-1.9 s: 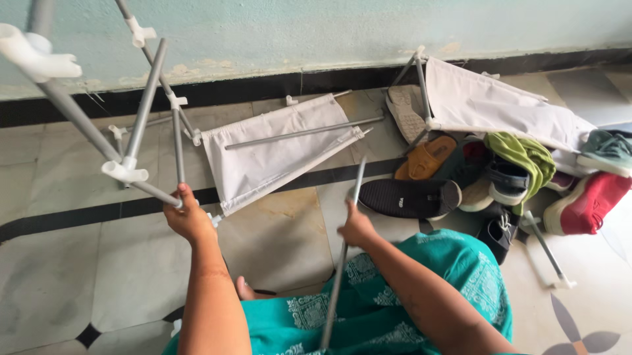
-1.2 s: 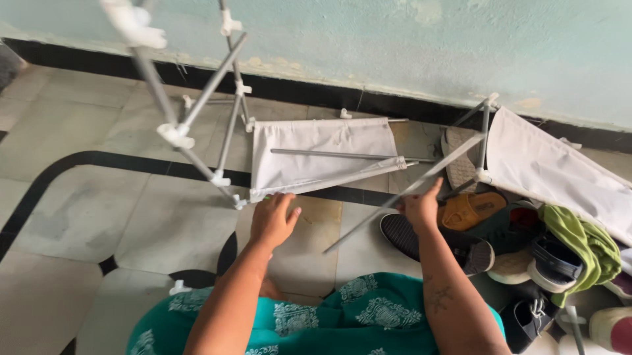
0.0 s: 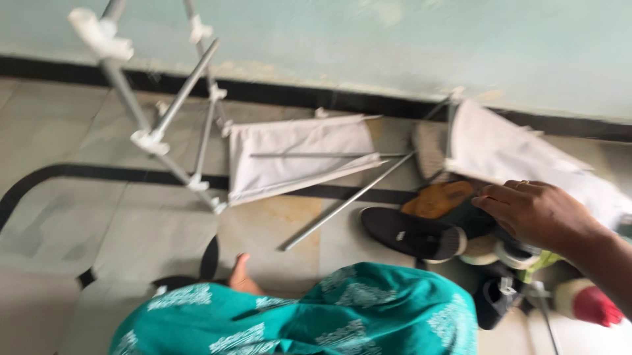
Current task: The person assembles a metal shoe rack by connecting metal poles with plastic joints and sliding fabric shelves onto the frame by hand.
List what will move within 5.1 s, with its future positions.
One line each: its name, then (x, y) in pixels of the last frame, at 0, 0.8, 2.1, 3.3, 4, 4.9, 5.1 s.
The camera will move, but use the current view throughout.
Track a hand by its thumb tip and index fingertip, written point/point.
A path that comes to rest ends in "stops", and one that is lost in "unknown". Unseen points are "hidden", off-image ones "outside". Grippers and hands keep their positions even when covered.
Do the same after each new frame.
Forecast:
two short poles joined in an L by a white connector: (162, 108) (162, 108) (162, 108) (170, 279) (373, 164) (404, 162) (408, 158)
white fabric shelf: (299, 158) (299, 158) (299, 158) (299, 158) (299, 158) (288, 157) (271, 163)
rack side frame of grey poles and white joints: (170, 110) (170, 110) (170, 110) (170, 110) (170, 110) (170, 110) (165, 124)
left hand: (247, 263)/(245, 253) (264, 245)/(264, 240) (185, 166)/(167, 146) (184, 267)/(178, 263) (293, 131)/(290, 129) (282, 193)/(290, 187) (264, 187)/(265, 193)
right hand: (493, 219)/(473, 199) (444, 230)/(437, 223) (335, 224)/(331, 212) (329, 217)/(327, 201) (382, 153)/(371, 140) (396, 155)/(398, 150) (399, 152)/(405, 147)

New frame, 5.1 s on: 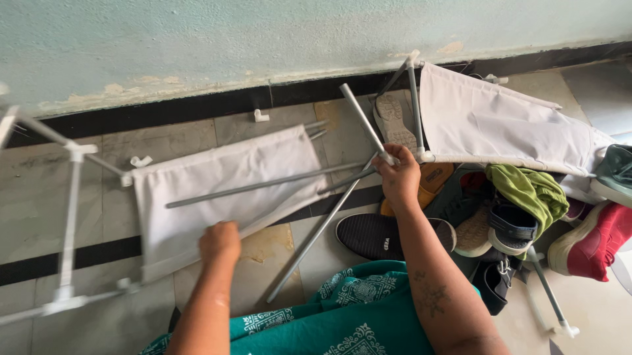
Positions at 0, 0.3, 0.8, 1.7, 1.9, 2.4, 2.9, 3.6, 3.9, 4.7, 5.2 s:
long grey metal pole: (265, 185) (265, 185) (255, 202) (183, 217) stops
two short poles joined in an L by a white connector: (388, 160) (368, 168) (370, 162) (366, 161) (364, 158) (347, 193) (338, 199) stops
white fabric shelf: (227, 200) (216, 212) stops
rack side frame of grey poles and white joints: (59, 212) (113, 149) stops
left hand: (228, 229)/(231, 233) (240, 233)/(245, 218) (270, 197)/(275, 195) (341, 217)/(347, 210) (337, 220)/(337, 209) (285, 199)/(285, 197) (292, 194)/(290, 188) (323, 201)/(320, 191) (327, 215)/(326, 203) (331, 212)/(327, 208) (330, 206)/(326, 200)
right hand: (377, 158)/(383, 149) (365, 166)/(368, 157) (365, 161)/(381, 151) (375, 155)/(371, 149) (371, 155)/(369, 147) (344, 187)/(348, 180) (339, 194)/(338, 189) (336, 211)/(331, 185) (338, 207)/(334, 184) (338, 207)/(344, 193) (338, 203)/(345, 190)

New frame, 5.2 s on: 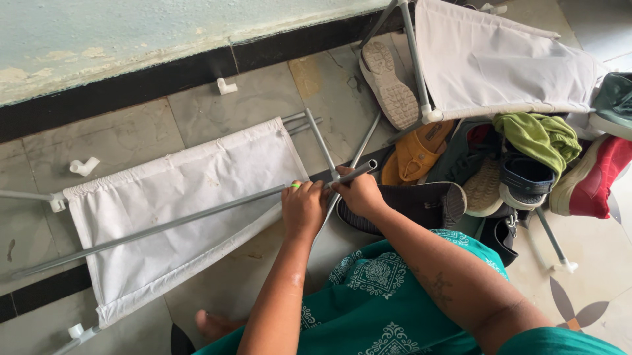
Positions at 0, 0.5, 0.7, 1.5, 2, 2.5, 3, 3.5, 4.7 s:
two short poles joined in an L by a white connector: (336, 179) (337, 178) (337, 178) (343, 176) (342, 175) (345, 171) (340, 169) stops
left hand: (327, 190)/(321, 183) (327, 192)/(324, 190) (331, 193)/(327, 195) (329, 191)/(326, 185) (326, 189)/(324, 191) (327, 185)/(324, 185) (325, 185)/(322, 179) (326, 185)/(323, 176) (320, 184)/(319, 179)

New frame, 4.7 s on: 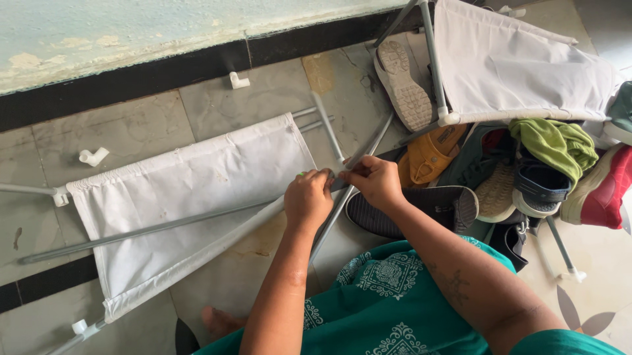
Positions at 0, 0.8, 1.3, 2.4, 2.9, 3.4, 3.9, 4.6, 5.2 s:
long grey metal pole: (345, 198) (345, 198) (345, 198) (345, 198) (345, 198) (346, 208) (346, 208) (532, 127) (525, 158)
two short poles joined in an L by a white connector: (346, 166) (347, 165) (344, 165) (342, 189) (337, 195) (321, 189) stops
white fabric shelf: (190, 211) (189, 209) (187, 208) (198, 206) (201, 207) (192, 215) (179, 228) stops
left hand: (329, 182)/(328, 177) (325, 184)/(328, 171) (325, 186)/(328, 172) (339, 201)/(337, 193) (328, 212)/(317, 202) (318, 200)/(310, 189) (288, 235)/(272, 212) (296, 234)/(278, 216) (300, 230)/(292, 211)
right hand: (343, 176)/(348, 166) (347, 179)/(347, 163) (347, 174)/(344, 161) (346, 197)/(346, 185) (358, 178)/(343, 170) (350, 221)/(341, 204) (354, 206)/(343, 201) (553, 152)/(544, 94) (336, 219)/(332, 193)

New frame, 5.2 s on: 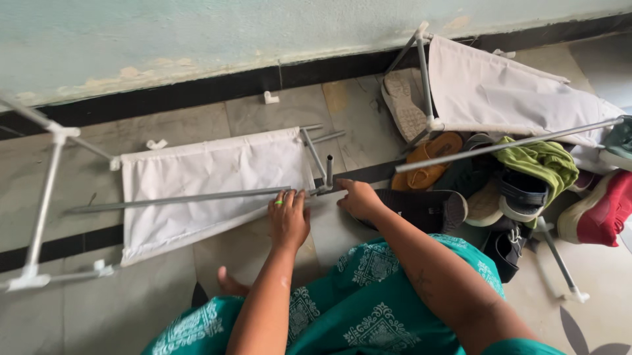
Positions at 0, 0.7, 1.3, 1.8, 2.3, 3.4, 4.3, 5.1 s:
long grey metal pole: (183, 199) (183, 199) (189, 202) (215, 172) (348, 122) (296, 121) stops
two short poles joined in an L by a white connector: (328, 187) (330, 185) (329, 202) (322, 217) stops
white fabric shelf: (212, 192) (215, 179) (203, 194) (203, 194) (203, 194) (217, 198) (204, 205) (207, 204)
white plastic connector: (271, 98) (271, 98) (271, 98) (271, 98) (271, 98) (271, 98) (271, 98) (324, 83)
left hand: (308, 208)/(303, 190) (316, 196)/(312, 192) (271, 193)/(273, 184) (290, 187)/(296, 173) (310, 165)/(304, 140) (287, 217)/(286, 214) (286, 227)/(275, 219) (287, 225)/(275, 215)
right hand: (340, 203)/(339, 183) (328, 191)/(329, 177) (349, 202)/(329, 191) (312, 195)/(302, 159) (357, 138)/(362, 130) (263, 116)/(248, 94) (342, 95)/(345, 89) (333, 88)/(339, 81)

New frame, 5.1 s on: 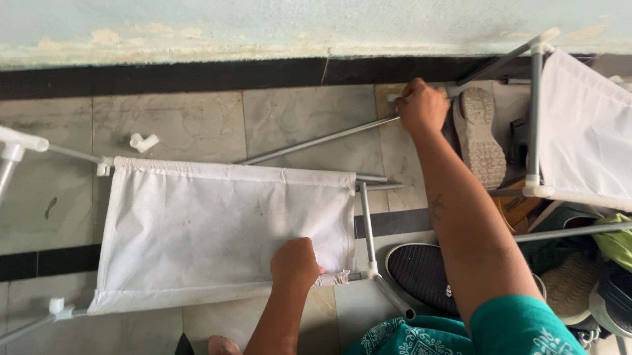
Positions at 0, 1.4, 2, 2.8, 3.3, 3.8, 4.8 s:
white fabric shelf: (227, 232) (232, 228) (232, 228) (226, 233) (222, 236) (216, 241) (213, 246)
white plastic connector: (397, 98) outside (458, 226) (397, 214) (394, 215) (400, 211) (424, 201)
left hand: (321, 268)/(308, 253) (357, 295)/(348, 271) (360, 232)/(355, 227) (360, 191)/(359, 185) (361, 181)/(358, 181) (363, 188)/(358, 184) (367, 197)/(357, 189)
right hand: (400, 102)/(409, 94) (450, 236)/(456, 211) (396, 196)/(397, 185) (378, 203)/(371, 192) (372, 210)/(368, 200) (373, 208)/(369, 198) (395, 198)/(395, 186)

